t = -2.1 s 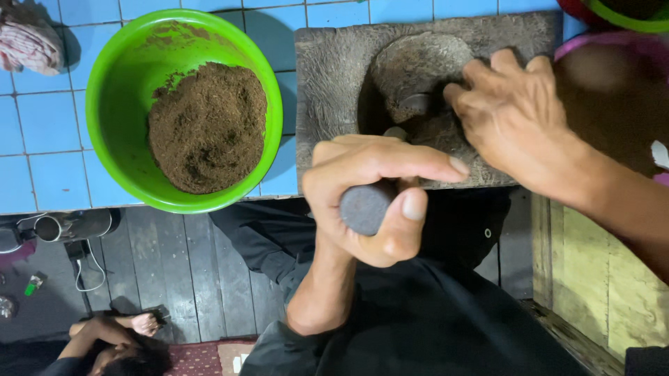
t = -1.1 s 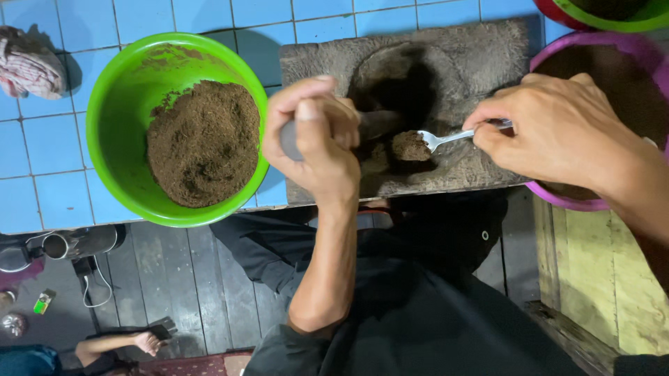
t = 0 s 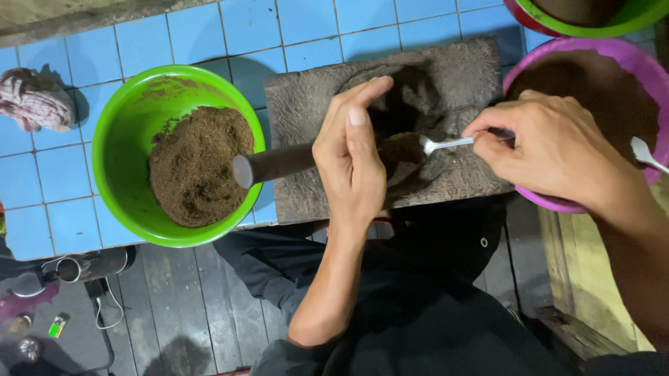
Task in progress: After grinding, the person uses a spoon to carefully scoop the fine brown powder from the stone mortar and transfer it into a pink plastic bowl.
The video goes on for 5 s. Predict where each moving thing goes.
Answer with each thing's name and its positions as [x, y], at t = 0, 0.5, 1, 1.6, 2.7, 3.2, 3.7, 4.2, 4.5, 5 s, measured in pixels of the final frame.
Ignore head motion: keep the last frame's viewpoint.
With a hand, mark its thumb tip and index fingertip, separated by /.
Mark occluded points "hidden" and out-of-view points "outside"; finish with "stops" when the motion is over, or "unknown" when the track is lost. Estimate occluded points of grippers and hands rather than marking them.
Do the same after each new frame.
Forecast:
metal spoon: [444, 144] [454, 129] [469, 130] [497, 128] [648, 148] [631, 128] [566, 140] [633, 154] [630, 115] [602, 110]
left hand: [358, 119]/[392, 95] [381, 89]/[414, 69] [410, 80]/[436, 61] [471, 69]/[491, 59] [639, 138]/[632, 115] [573, 126]/[574, 107] [544, 125]/[558, 104] [563, 123]/[571, 105] [550, 117]/[561, 98] [540, 109]/[547, 88]
right hand: [490, 145]/[469, 145] [503, 140]/[481, 137] [515, 142]/[494, 135] [541, 144]/[527, 133] [665, 180]/[658, 178] [641, 158]/[635, 149] [590, 176]/[571, 161] [646, 180]/[636, 169] [633, 147]/[622, 140] [620, 132]/[610, 133]

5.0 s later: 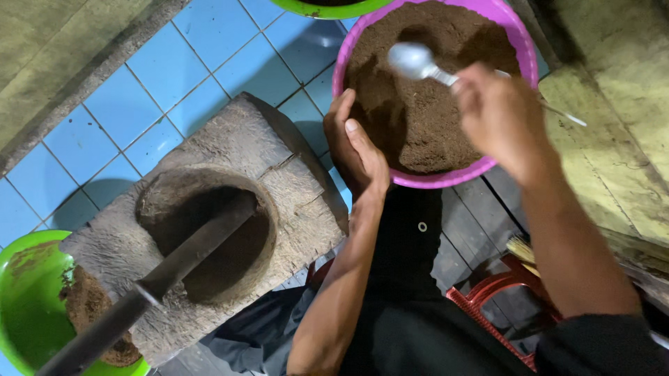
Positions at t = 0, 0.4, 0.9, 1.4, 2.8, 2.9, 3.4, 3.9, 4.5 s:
metal spoon: [438, 74] [455, 5] [414, 41] [391, 62] [445, 171] [469, 165] [518, 140] [475, 137] [430, 122]
left hand: [348, 131]/[352, 99] [347, 129]/[350, 98] [347, 132]/[349, 100] [335, 139]/[339, 103] [356, 150]/[360, 107] [354, 149]/[358, 108] [355, 145]/[360, 106] [353, 143]/[365, 103] [338, 148]/[346, 108]
right hand: [464, 90]/[459, 92] [492, 49]/[470, 19] [453, 59]/[429, 43] [425, 83]/[405, 68] [490, 175]/[465, 174] [505, 172]/[484, 169] [549, 170]/[540, 152] [495, 197]/[486, 155] [473, 152]/[441, 130]

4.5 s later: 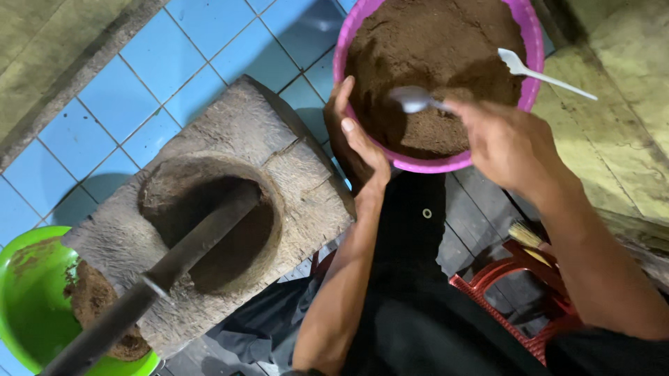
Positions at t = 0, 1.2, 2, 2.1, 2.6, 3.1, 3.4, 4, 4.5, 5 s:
dark cylindrical pestle: [162, 279] [162, 279] [162, 279] [162, 279] [162, 279] [162, 279] [162, 279] [162, 279] [162, 279] [151, 306]
metal spoon: [435, 103] [442, 79] [462, 138] [485, 127] [463, 105] [463, 67] [469, 58] [474, 92] [267, 192] [256, 208]
left hand: [343, 130]/[350, 90] [381, 98]/[382, 57] [376, 108]/[380, 67] [376, 109]/[381, 68] [361, 115]/[367, 75] [364, 117]/[368, 75] [361, 115]/[365, 75] [393, 158]/[405, 79] outside outside
right hand: [479, 133]/[446, 111] [481, 90]/[467, 95] [493, 158]/[479, 144] [512, 148]/[503, 135] [479, 147]/[467, 125] [489, 93]/[482, 94] [498, 83]/[488, 81] [508, 121]/[494, 102] [306, 206]/[293, 195] [276, 216]/[295, 226]

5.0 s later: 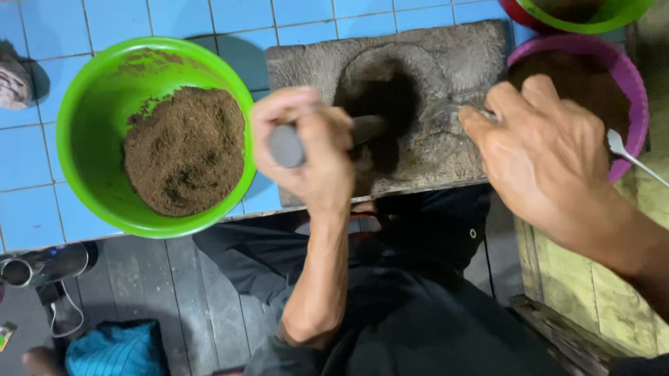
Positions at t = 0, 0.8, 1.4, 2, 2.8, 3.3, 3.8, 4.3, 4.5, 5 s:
dark cylindrical pestle: [329, 137] [317, 173] [304, 173] [314, 176] [324, 171] [355, 146] [369, 139] [369, 138] [387, 140] [384, 126]
metal spoon: [465, 108] [400, 122] [420, 142] [417, 74] [430, 86] [453, 104] [467, 97] [439, 79] [453, 78] [436, 83]
left hand: [306, 101]/[309, 102] [369, 116]/[385, 150] [333, 153]/[346, 168] [339, 169]/[354, 181] [346, 162]/[364, 179] [382, 121]/[400, 128] [408, 114]/[435, 110] [416, 114]/[436, 121] [433, 126]/[462, 127] [426, 106]/[451, 104]
right hand: [478, 123]/[492, 137] [451, 147]/[412, 129] [469, 137]/[473, 158] [462, 106]/[437, 88] [465, 114]/[464, 112] [466, 95]/[490, 86] [518, 77]/[480, 92] [453, 70]/[449, 89] [469, 63]/[455, 80] [432, 83]/[430, 80]

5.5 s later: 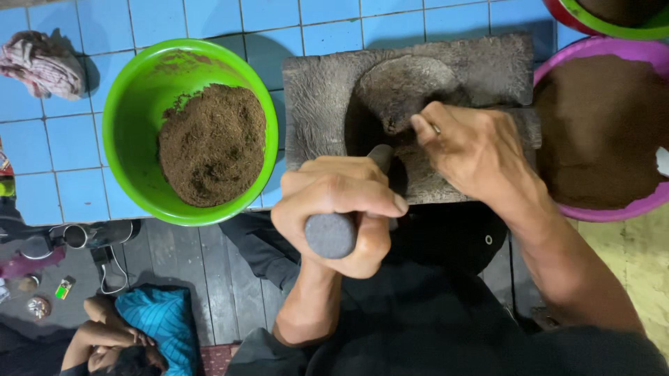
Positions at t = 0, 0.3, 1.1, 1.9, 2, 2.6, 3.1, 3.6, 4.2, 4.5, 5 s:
dark cylindrical pestle: [356, 193] [340, 202] [328, 204] [379, 155] [384, 157] [404, 140] [381, 173] [347, 207] [354, 200] [390, 167] [392, 143]
metal spoon: [416, 123] [410, 123] [437, 133] [447, 105] [449, 104] [441, 102] [422, 123] [425, 122] [439, 110] [450, 110] [446, 98]
left hand: [381, 196]/[399, 212] [362, 207]/[380, 221] [348, 216]/[359, 229] [399, 158]/[421, 163] [405, 160]/[426, 169] [443, 154]/[465, 163] [421, 185]/[446, 201] [375, 214]/[388, 230] [382, 207]/[396, 226] [428, 171]/[444, 191] [427, 150]/[447, 153]
right hand: [427, 120]/[439, 139] [418, 133]/[431, 145] [444, 114]/[444, 135] [457, 91]/[465, 101] [463, 90]/[472, 102] [457, 98]/[439, 109] [426, 124]/[416, 132] [439, 125]/[429, 130] [456, 114]/[451, 121] [471, 90]/[463, 117] [467, 88]/[465, 97]

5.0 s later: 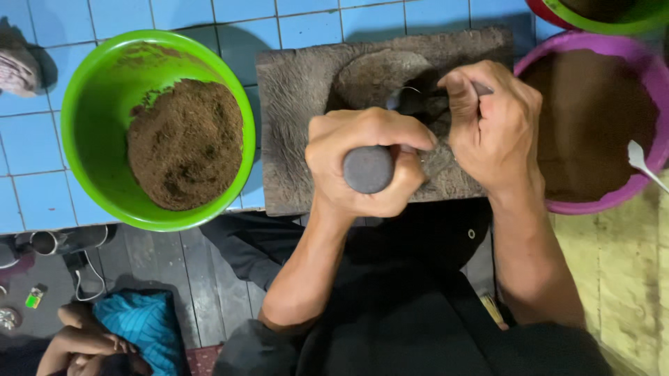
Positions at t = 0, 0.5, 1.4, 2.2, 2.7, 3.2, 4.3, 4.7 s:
dark cylindrical pestle: [374, 146] [364, 152] [372, 169] [370, 176] [375, 182] [352, 175] [352, 170] [359, 182]
metal spoon: [431, 96] [418, 111] [414, 112] [423, 118] [416, 109] [428, 110] [416, 105] [416, 105]
left hand: [411, 154]/[432, 157] [399, 157]/[419, 161] [400, 169]/[422, 174] [396, 186]/[414, 200] [404, 190]/[416, 208] [371, 180]/[387, 200] [374, 170]/[395, 174] [390, 190]/[410, 202]
right hand: [452, 86]/[450, 95] [429, 106]/[439, 116] [415, 119]/[417, 115] [432, 105]/[445, 120] [408, 127]/[410, 118] [415, 115]/[425, 123] [414, 104]/[425, 107] [421, 114]/[425, 113]

